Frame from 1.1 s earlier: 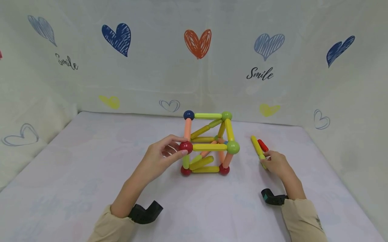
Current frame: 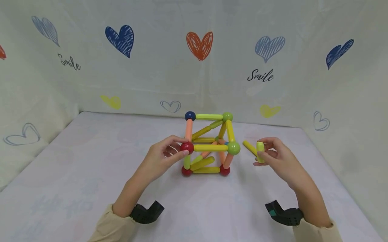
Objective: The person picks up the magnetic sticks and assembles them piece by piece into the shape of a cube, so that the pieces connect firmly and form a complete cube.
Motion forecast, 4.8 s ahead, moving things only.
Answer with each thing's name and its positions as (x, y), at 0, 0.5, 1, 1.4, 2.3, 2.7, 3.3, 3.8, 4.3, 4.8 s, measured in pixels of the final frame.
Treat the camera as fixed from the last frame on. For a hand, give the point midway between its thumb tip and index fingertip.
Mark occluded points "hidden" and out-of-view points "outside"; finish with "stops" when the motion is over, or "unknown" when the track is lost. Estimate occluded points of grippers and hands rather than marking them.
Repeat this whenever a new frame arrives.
short light green magnetic stick: (261, 151) (229, 160) (224, 159) (222, 161) (220, 166) (216, 168) (227, 160) (225, 159) stops
left hand: (185, 149) (186, 149) (187, 150) (187, 150) (187, 151) (187, 151) (187, 151) (192, 153) stops
right hand: (256, 147) (227, 160) (222, 158) (220, 160) (224, 165) (212, 170) (224, 161) (223, 160) (221, 159) (220, 160)

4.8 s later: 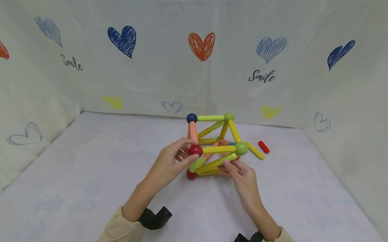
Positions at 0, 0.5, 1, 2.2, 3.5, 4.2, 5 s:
short light green magnetic stick: (228, 159) (228, 157) (225, 170) stops
long yellow magnetic stick: (255, 151) (255, 151) (255, 151) (254, 151) (263, 129) (217, 146) (211, 144)
magnetic stick and ball cube frame: (214, 147) (215, 146) (214, 146) (213, 153) stops
left hand: (195, 153) (196, 153) (195, 153) (191, 159) (191, 162) (191, 160) (197, 156)
right hand: (222, 160) (222, 161) (233, 160) (263, 156) (271, 132) (230, 142) (230, 137)

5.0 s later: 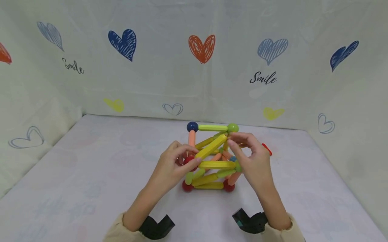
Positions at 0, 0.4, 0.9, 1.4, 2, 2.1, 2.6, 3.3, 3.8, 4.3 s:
short red magnetic stick: (267, 149) (267, 149) (267, 149) (267, 149) (265, 150) (263, 147) (237, 126) (227, 133) stops
right hand: (230, 140) (269, 138) (275, 151) (272, 155) (269, 154) (267, 151) (242, 128) (231, 132) (229, 133) (227, 130)

